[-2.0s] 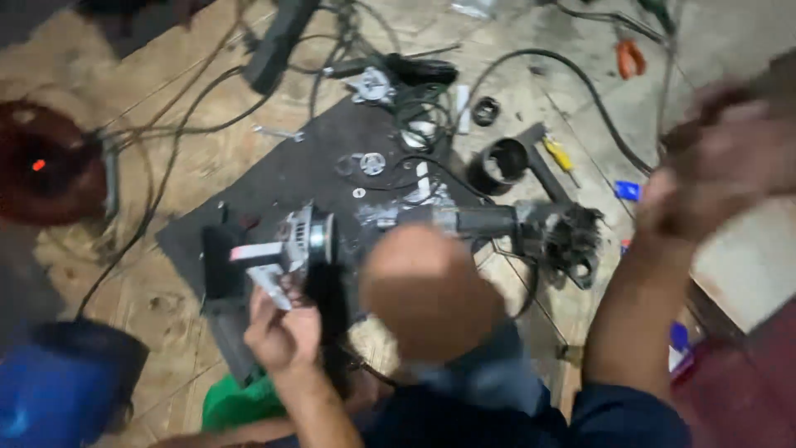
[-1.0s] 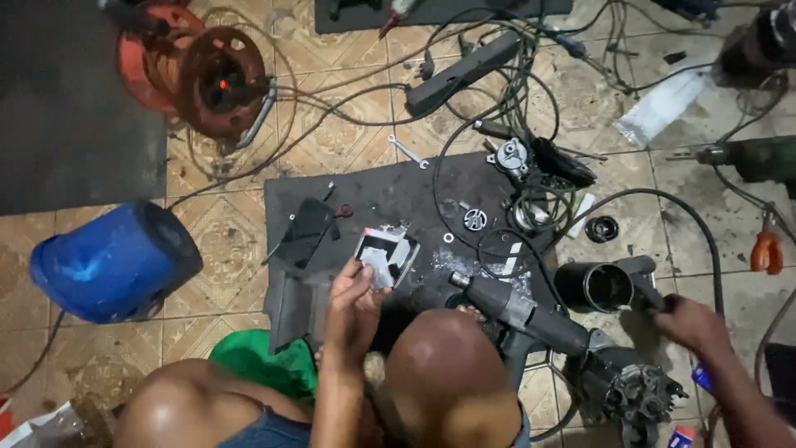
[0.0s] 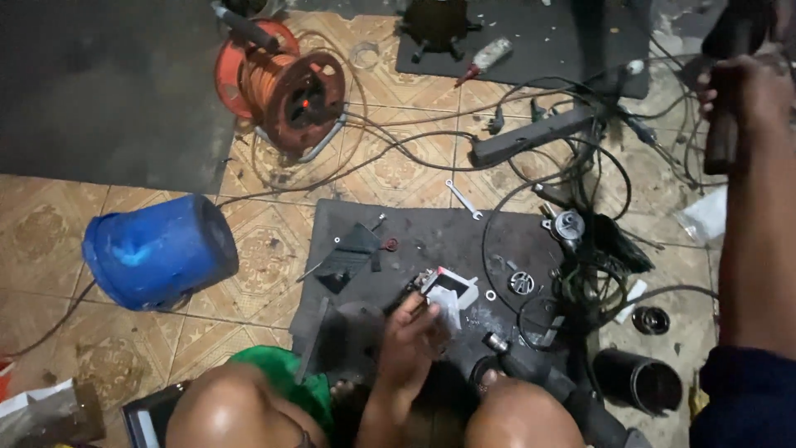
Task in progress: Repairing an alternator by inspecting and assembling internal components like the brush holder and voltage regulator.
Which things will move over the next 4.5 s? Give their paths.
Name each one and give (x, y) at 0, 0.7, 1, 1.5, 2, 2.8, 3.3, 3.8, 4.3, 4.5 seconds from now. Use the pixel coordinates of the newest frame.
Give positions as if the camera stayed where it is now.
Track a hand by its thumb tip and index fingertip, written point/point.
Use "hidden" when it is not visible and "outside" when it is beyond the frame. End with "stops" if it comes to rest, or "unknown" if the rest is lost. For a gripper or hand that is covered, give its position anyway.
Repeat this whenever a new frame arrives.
bearing in clear plastic bag: (444, 307) (473, 331) (469, 352) (442, 326) (440, 317) (443, 318) (436, 325) (442, 325) (445, 322) (453, 325)
small black, white and red cardboard box: (450, 287) (472, 305) (470, 321) (479, 297) (465, 289) (447, 299) (441, 304) (444, 305) (449, 302) (453, 305)
dark hammer: (729, 87) (574, 26) (574, 26) (574, 26) hidden hidden hidden hidden hidden hidden
left hand: (434, 311)/(443, 293) (461, 336)/(466, 304) (457, 356)/(461, 317) (429, 346)/(427, 313) (429, 333)/(414, 300) (424, 329)/(421, 312) (411, 329)/(415, 316) (420, 331)/(420, 314) (425, 330)/(425, 311) (433, 331)/(430, 311)
right hand: (724, 63)/(710, 68) (501, 309)/(492, 275) (496, 356)/(485, 321) (498, 319)/(500, 264) (488, 313)/(479, 302) (464, 333)/(467, 329) (457, 341)/(467, 336) (463, 339)/(475, 338) (466, 337)/(480, 336) (472, 340)/(486, 339)

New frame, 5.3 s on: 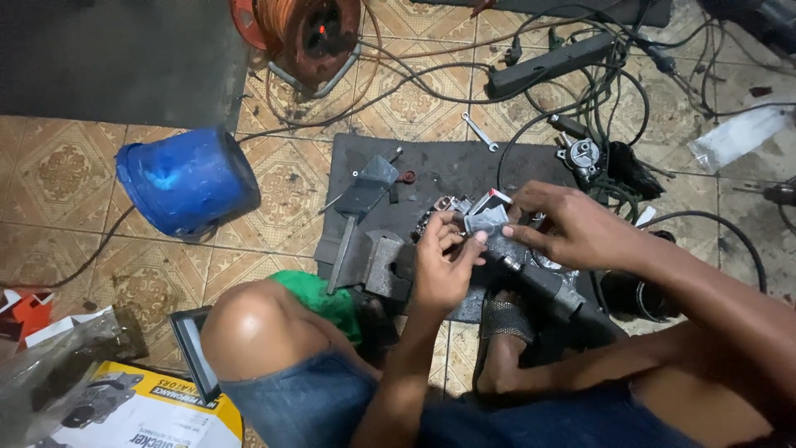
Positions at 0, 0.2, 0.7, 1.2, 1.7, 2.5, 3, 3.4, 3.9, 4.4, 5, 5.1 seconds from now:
bearing in clear plastic bag: (486, 224) (489, 227) (504, 288) (500, 271) (513, 260) (507, 273) (508, 271) (543, 236) (516, 215) (511, 232) (499, 232) (500, 230)
small black, white and red cardboard box: (491, 202) (494, 202) (576, 198) (604, 224) (626, 244) (626, 244) (626, 244) (626, 244) (626, 244) hidden hidden hidden
left hand: (482, 236)/(466, 221) (482, 238)/(468, 223) (500, 296)/(504, 273) (494, 280)/(489, 260) (504, 268)/(493, 249) (499, 277)/(492, 265) (498, 275)/(490, 264) (524, 250)/(513, 234) (492, 240)/(490, 223) (484, 236)/(483, 230) (470, 224)/(473, 224) (472, 224)/(475, 222)
right hand: (509, 232)/(520, 233) (512, 230)/(522, 233) (612, 210)/(601, 204) unknown

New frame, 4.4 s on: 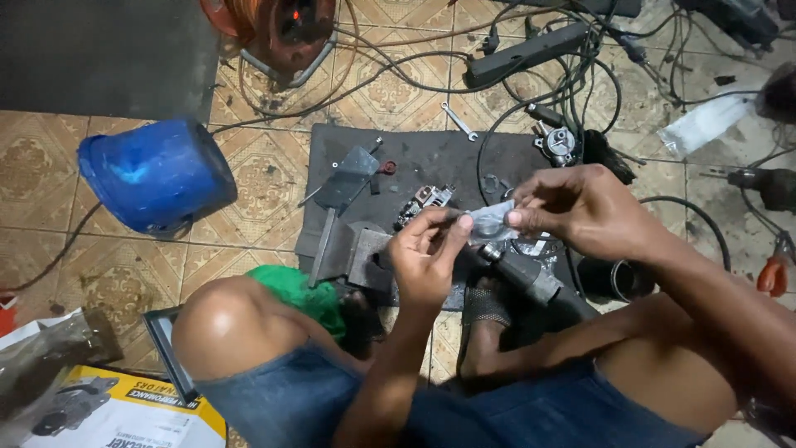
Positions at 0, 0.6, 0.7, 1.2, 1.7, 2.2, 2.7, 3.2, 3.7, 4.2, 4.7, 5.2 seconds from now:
left hand: (464, 227)/(463, 221) (450, 216)/(453, 215) (452, 215)/(455, 214) (472, 244)/(475, 212) (469, 232)/(465, 206) stops
right hand: (514, 224)/(511, 216) (502, 220)/(502, 211) (504, 216)/(503, 207) (529, 227)/(527, 222) (519, 216)/(508, 199) (505, 228)/(497, 200) (503, 228)/(498, 206) (503, 226)/(499, 204) (504, 226)/(499, 206) (504, 227)/(500, 206) (502, 227)/(501, 208) (503, 228)/(504, 211)

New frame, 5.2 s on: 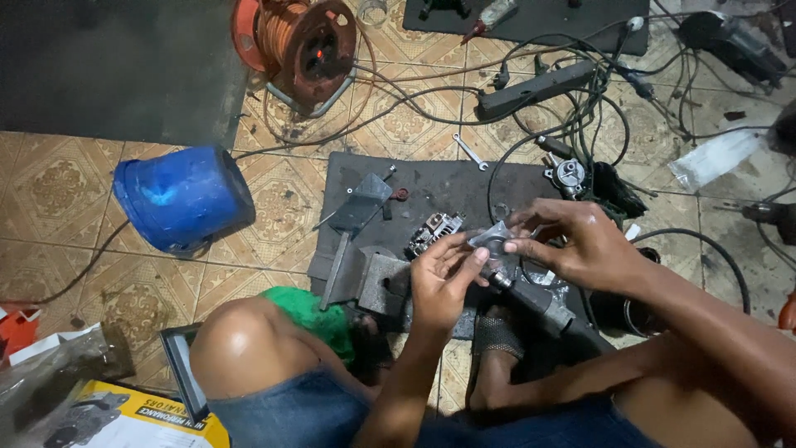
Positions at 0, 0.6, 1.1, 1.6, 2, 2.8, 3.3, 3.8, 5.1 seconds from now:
left hand: (483, 253)/(479, 237) (484, 253)/(477, 238) (485, 251)/(478, 238) (483, 251)/(478, 236) (483, 252)/(479, 236) (482, 253)/(477, 236) (481, 252)/(476, 237) (482, 252)/(477, 238) (471, 250)/(470, 252)

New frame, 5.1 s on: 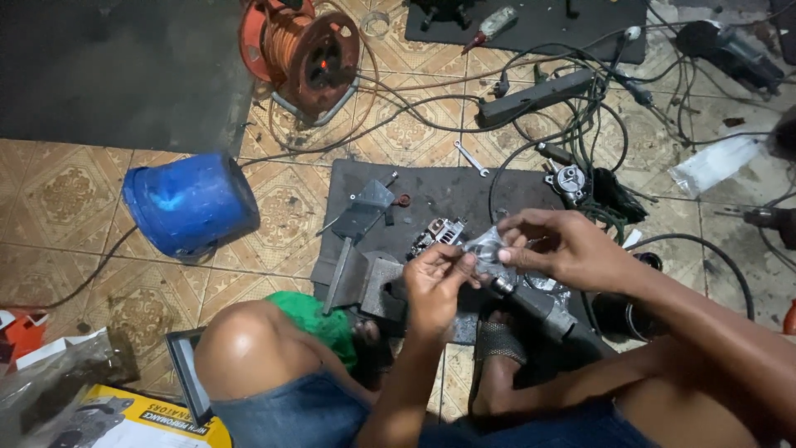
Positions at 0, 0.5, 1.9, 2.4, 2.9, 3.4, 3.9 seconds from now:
bearing in clear plastic bag: (485, 250) (488, 247) (444, 223) (451, 224) (445, 221) (450, 228) (451, 228)
worn metal bearing ring: hidden hidden hidden hidden (495, 248) (468, 260) (472, 263)
left hand: (471, 254)/(469, 256) (472, 250)/(474, 245) (443, 225)/(435, 225) (449, 225)/(440, 217) (435, 229)/(431, 215) (436, 225)/(438, 220) (435, 225)/(437, 222)
right hand: (505, 261)/(499, 238) (502, 256)/(500, 250) (556, 213)/(560, 211) (541, 201)/(537, 188) (500, 251)/(478, 232) (478, 262)/(455, 250) (478, 258)/(461, 259)

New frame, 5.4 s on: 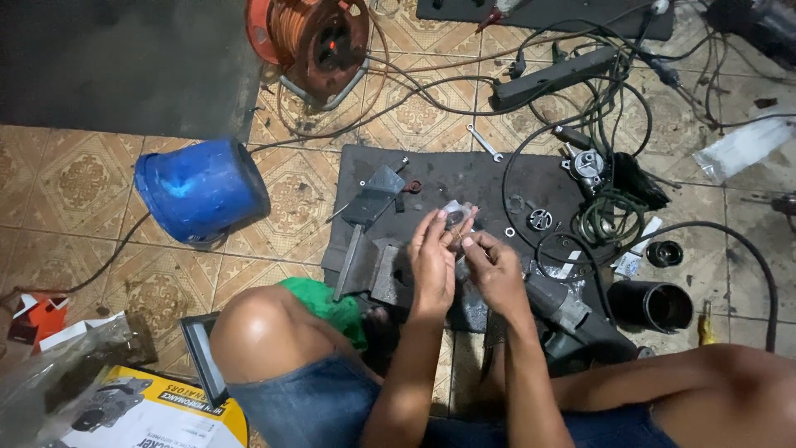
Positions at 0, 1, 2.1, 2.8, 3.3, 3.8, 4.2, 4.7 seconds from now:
bearing in clear plastic bag: (454, 215) (469, 217) (453, 217) (458, 218) (461, 216) (464, 225) (474, 230) (476, 240)
left hand: (443, 213)/(444, 208) (464, 224)/(454, 208) (440, 213)/(442, 222) (447, 216)/(443, 217) (445, 219)/(439, 213) (456, 227)/(447, 217) (471, 233)/(461, 221) (478, 248)/(469, 235)
right hand: (464, 243)/(457, 254) (473, 241)/(466, 242) (461, 243)/(454, 249) (475, 240)/(464, 248) (478, 243)/(468, 247) (538, 240)/(551, 235) (485, 237)/(489, 231) (485, 244)/(489, 238)

